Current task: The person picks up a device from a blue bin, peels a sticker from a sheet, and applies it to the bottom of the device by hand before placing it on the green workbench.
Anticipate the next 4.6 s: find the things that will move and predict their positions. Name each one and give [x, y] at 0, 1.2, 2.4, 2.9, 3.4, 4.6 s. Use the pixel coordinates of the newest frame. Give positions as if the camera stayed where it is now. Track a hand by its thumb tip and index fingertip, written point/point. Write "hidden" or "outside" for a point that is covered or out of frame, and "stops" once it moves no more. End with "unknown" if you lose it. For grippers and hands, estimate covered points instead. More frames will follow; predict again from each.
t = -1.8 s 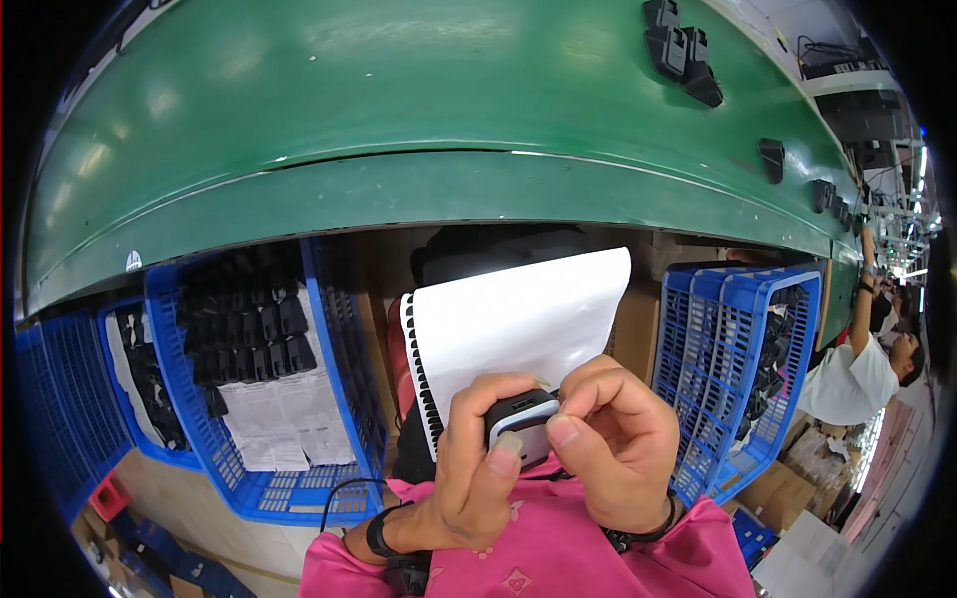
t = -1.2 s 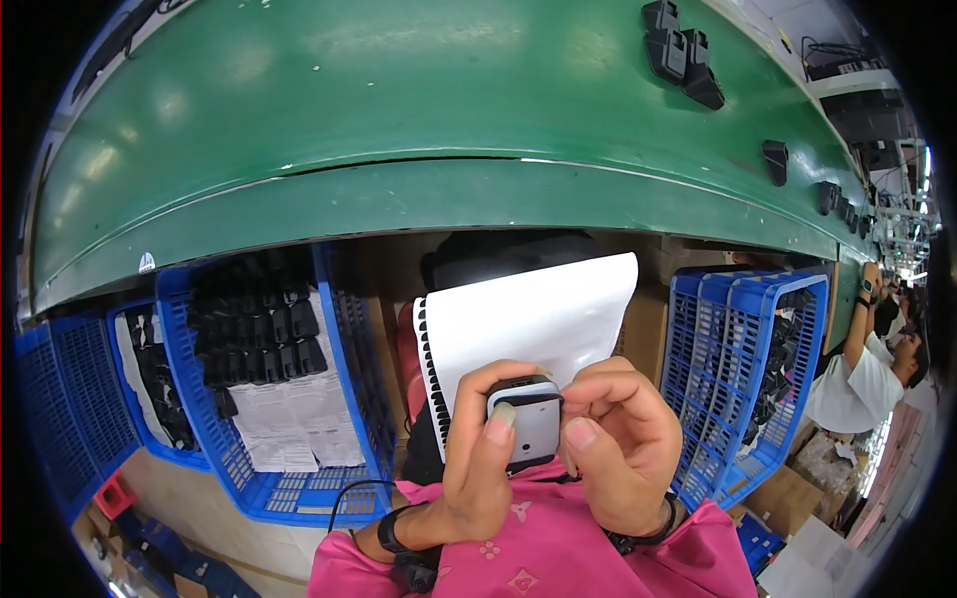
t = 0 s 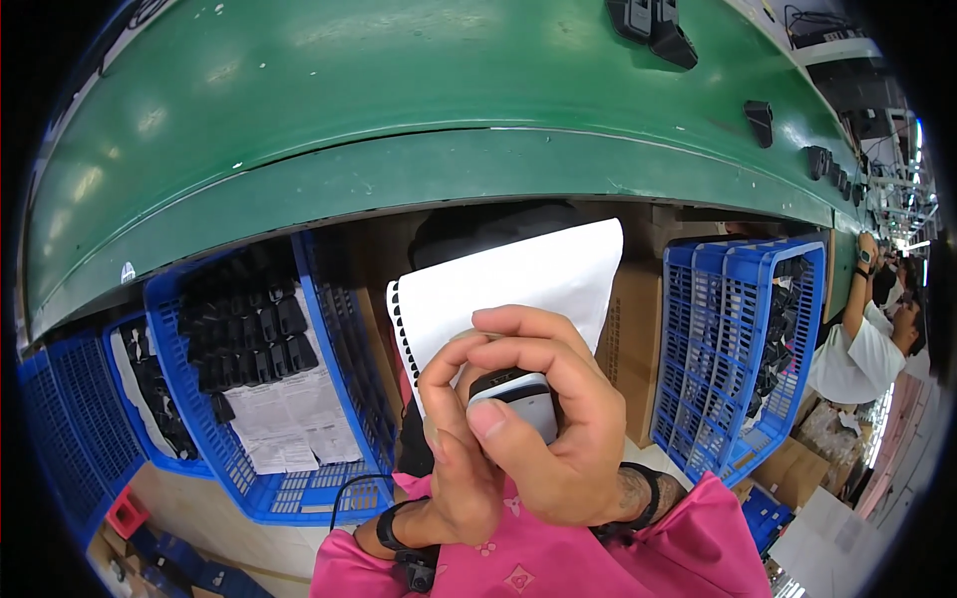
black device with grey base: [516, 407] [513, 414] [261, 419] [251, 414] [237, 399] [227, 418]
black device with grey base: [631, 15] [631, 15] [631, 15] [631, 15] outside [469, 409]
left hand: [451, 445]/[470, 333] [443, 450]/[471, 336] [271, 415]/[251, 430] [262, 420]/[243, 416] [231, 399]/[215, 401] [443, 401]/[453, 353]
right hand: [491, 414]/[483, 357] [499, 402]/[487, 359] [728, 221]/[706, 211] [687, 164]/[680, 160] [604, 20]/[642, 20] [549, 411]/[557, 408]

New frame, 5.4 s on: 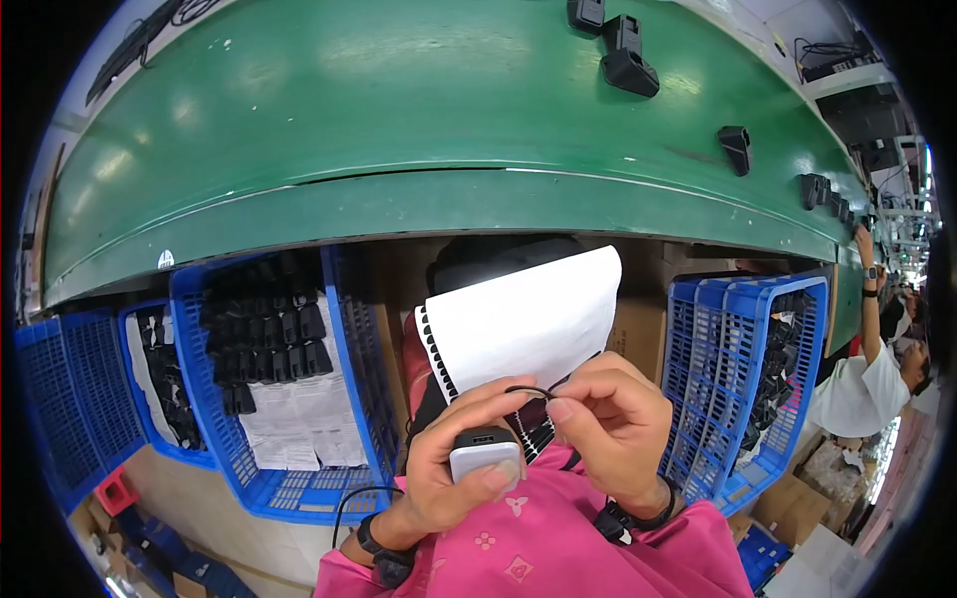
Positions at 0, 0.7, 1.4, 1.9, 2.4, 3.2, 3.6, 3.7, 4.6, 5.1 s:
black device with grey base: [486, 457] [497, 437] stops
black strip sticker: [531, 390] [519, 440] [508, 433] [505, 434] [501, 431] stops
left hand: [504, 468]/[516, 395] [529, 452]/[520, 391] [533, 446]/[515, 388] [534, 447]/[514, 387] [528, 446]/[511, 389] [524, 441]/[513, 389] [523, 440]/[513, 389] [521, 443]/[513, 390] [511, 444]/[510, 387] [491, 442]/[510, 388]
right hand: [565, 402]/[571, 386] [548, 438]/[562, 427] [530, 436]/[545, 427] [526, 436]/[542, 427] [522, 435]/[540, 426] stops

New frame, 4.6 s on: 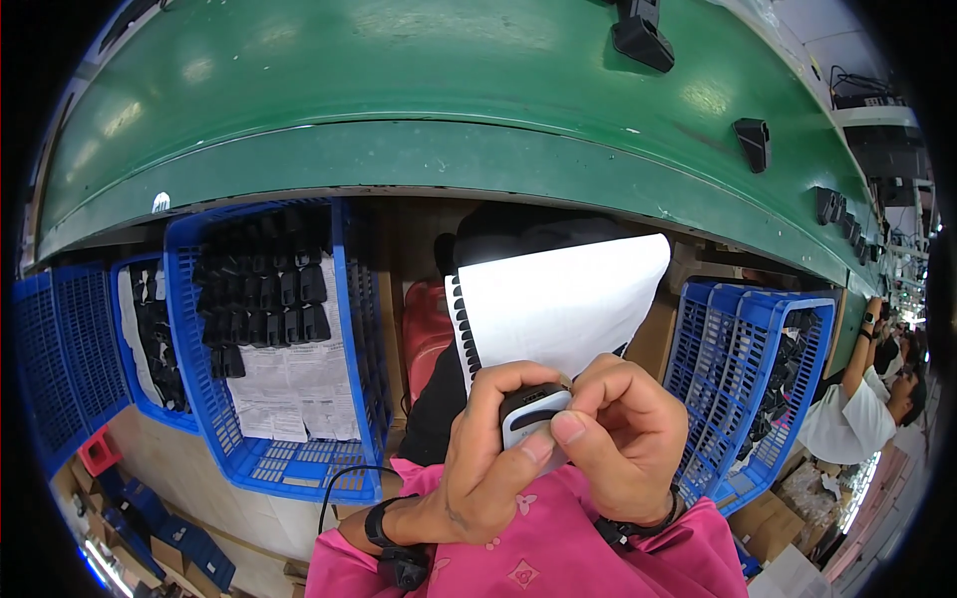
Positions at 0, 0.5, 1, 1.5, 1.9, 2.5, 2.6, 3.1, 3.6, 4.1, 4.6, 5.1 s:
black device with grey base: [534, 422] [533, 428] [532, 428] [531, 428] [536, 436] [549, 443] [549, 444] [548, 444] [541, 430] [542, 413] [493, 359] [499, 340]
black strip sticker: [534, 417] [535, 414] [534, 412] [533, 402] [536, 414] [551, 423] [550, 422] [541, 422] [523, 426] [510, 415] [497, 404] [503, 382]
left hand: [544, 436]/[545, 372] [525, 434]/[543, 373] [519, 426]/[540, 370] [514, 421]/[535, 367] [490, 425]/[537, 367] [477, 441]/[546, 372] [472, 440]/[546, 375] [487, 436]/[547, 375] [475, 444]/[528, 361] [530, 451]/[561, 329] [429, 350]/[497, 296] [469, 349]/[505, 279]
right hand: [560, 420]/[574, 417] [559, 419]/[573, 416] [554, 426]/[575, 415] [570, 407]/[576, 401] [559, 427]/[594, 346] [531, 440]/[550, 365] [533, 438]/[547, 366] [547, 426]/[550, 369] [573, 430]/[567, 420] [579, 406]/[593, 363] [523, 401]/[541, 376] [522, 400]/[531, 396]

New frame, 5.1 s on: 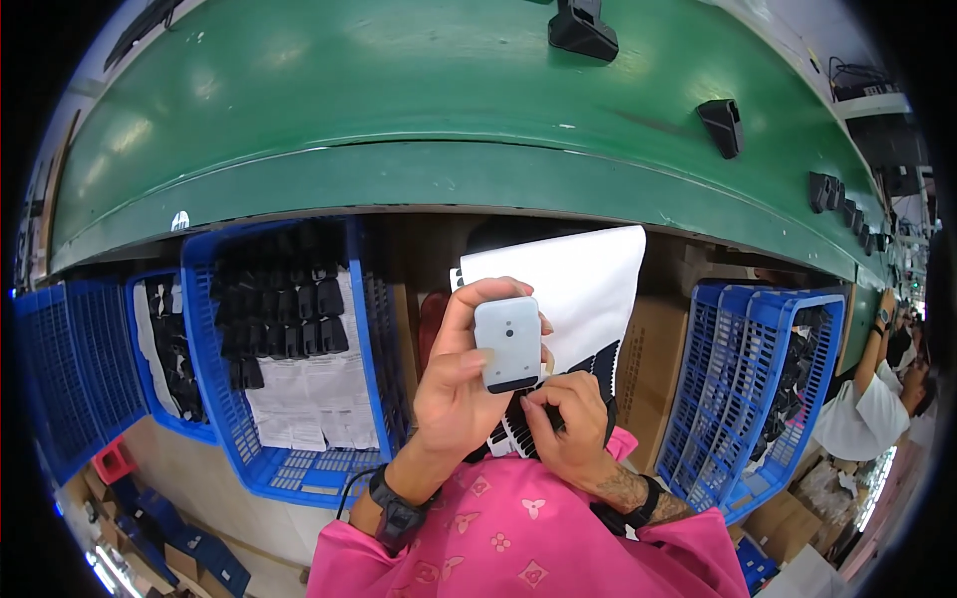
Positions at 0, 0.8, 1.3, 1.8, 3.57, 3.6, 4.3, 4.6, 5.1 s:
black device with grey base: [508, 344] [542, 415] [557, 410] [556, 411] [559, 418] [559, 418] [552, 419] [538, 414] [546, 405]
black strip sticker: [513, 384] hidden hidden hidden hidden hidden [555, 456] [540, 453] [540, 451]
black strip sticker: hidden [592, 351] [598, 347] [590, 408] [568, 413] [567, 413] [558, 408] [543, 395] [547, 397]
left hand: [480, 353]/[512, 287] [537, 444]/[584, 358] [559, 436]/[589, 365] [572, 436]/[571, 363] [573, 441]/[574, 370] [573, 441]/[575, 370] [534, 432]/[565, 371] [520, 420]/[548, 365] [491, 426]/[526, 335]
right hand: [534, 403]/[543, 399] [614, 371]/[623, 362] [623, 361]/[630, 359] [626, 414]/[627, 401] [597, 418]/[606, 406] unknown

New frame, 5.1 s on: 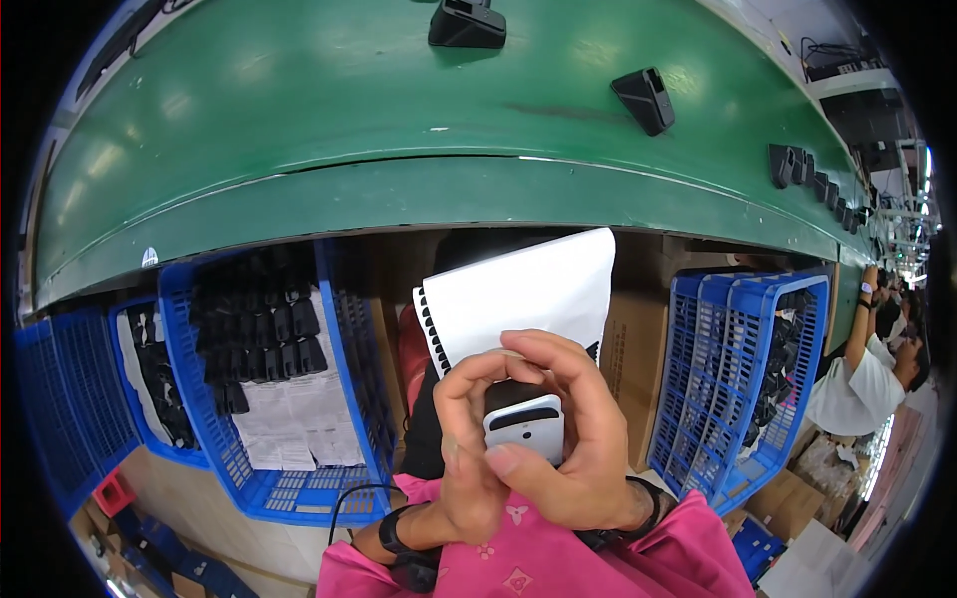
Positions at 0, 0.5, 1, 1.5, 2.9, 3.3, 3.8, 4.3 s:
black device with grey base: [523, 426] [530, 427] [507, 425] [467, 373] hidden hidden hidden hidden
black device with grey base: [467, 25] [467, 25] [467, 25] [467, 25] [438, 39] [518, 65] [659, 105] [677, 96]
black device with grey base: outside outside outside outside outside [491, 14] [626, 43] [674, 47]
black device with grey base: outside outside outside outside [442, 19] [520, 34] [652, 60] [707, 70]
black device with grey base: [644, 100] [644, 100] [644, 100] [644, 100] [644, 100] [644, 100] [726, 128] [738, 131]
white sheet of black stickers: [517, 311] [517, 311] [517, 311] [517, 311] [514, 351] [496, 363] [476, 347] [480, 383]
black strip sticker: [523, 417] [541, 417] [500, 398] hidden hidden hidden hidden hidden
left hand: [466, 454]/[500, 353] [465, 469]/[492, 358] [435, 431]/[484, 357] [477, 407]/[415, 348] [445, 92]/outside [533, 112]/[558, 18] [672, 146]/[688, 68] [683, 114]/[670, 81]
right hand: [506, 448]/[537, 341] [505, 431]/[519, 353] [560, 401]/[544, 355] [486, 395]/[491, 341] [560, 347]/[569, 312] [542, 357]/[545, 336] [510, 362]/[515, 349] [524, 359]/[527, 342]

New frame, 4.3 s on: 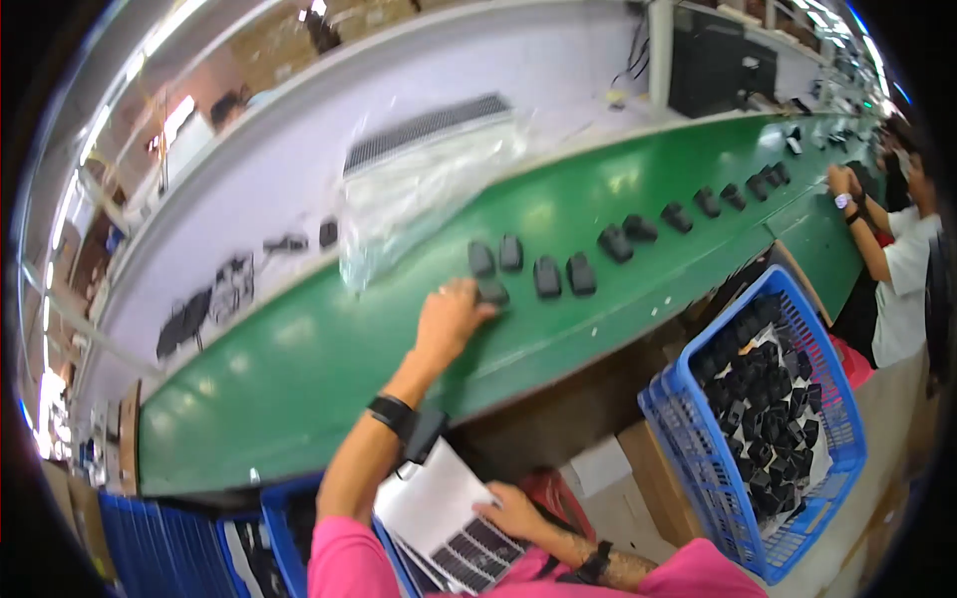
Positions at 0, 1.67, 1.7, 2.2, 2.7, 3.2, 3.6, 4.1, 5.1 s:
black device with grey base: [490, 293] [404, 557] [399, 560] [373, 579] [397, 493] [368, 497] [420, 454] [433, 490] [451, 496]
white sheet of black stickers: [449, 526] [423, 543] [415, 546] [406, 536] [409, 444] [410, 424] stops
black strip sticker: hidden hidden hidden hidden hidden hidden [502, 461] [442, 478] [435, 483]
left hand: [491, 308]/[471, 294] [404, 560]/[408, 547] [399, 563]/[404, 549] outside/[386, 556] [407, 500]/[399, 478] [382, 495]/[365, 480] [416, 450]/[420, 435] [436, 490]/[434, 463] [457, 504]/[444, 465]
right hand: [477, 507]/[483, 497] [468, 531]/[472, 520] [466, 536]/[471, 525] [503, 553]/[516, 534] [486, 465]/[495, 436] [485, 459]/[489, 423] [490, 456]/[492, 442] [453, 471]/[467, 472] [450, 481]/[456, 476]

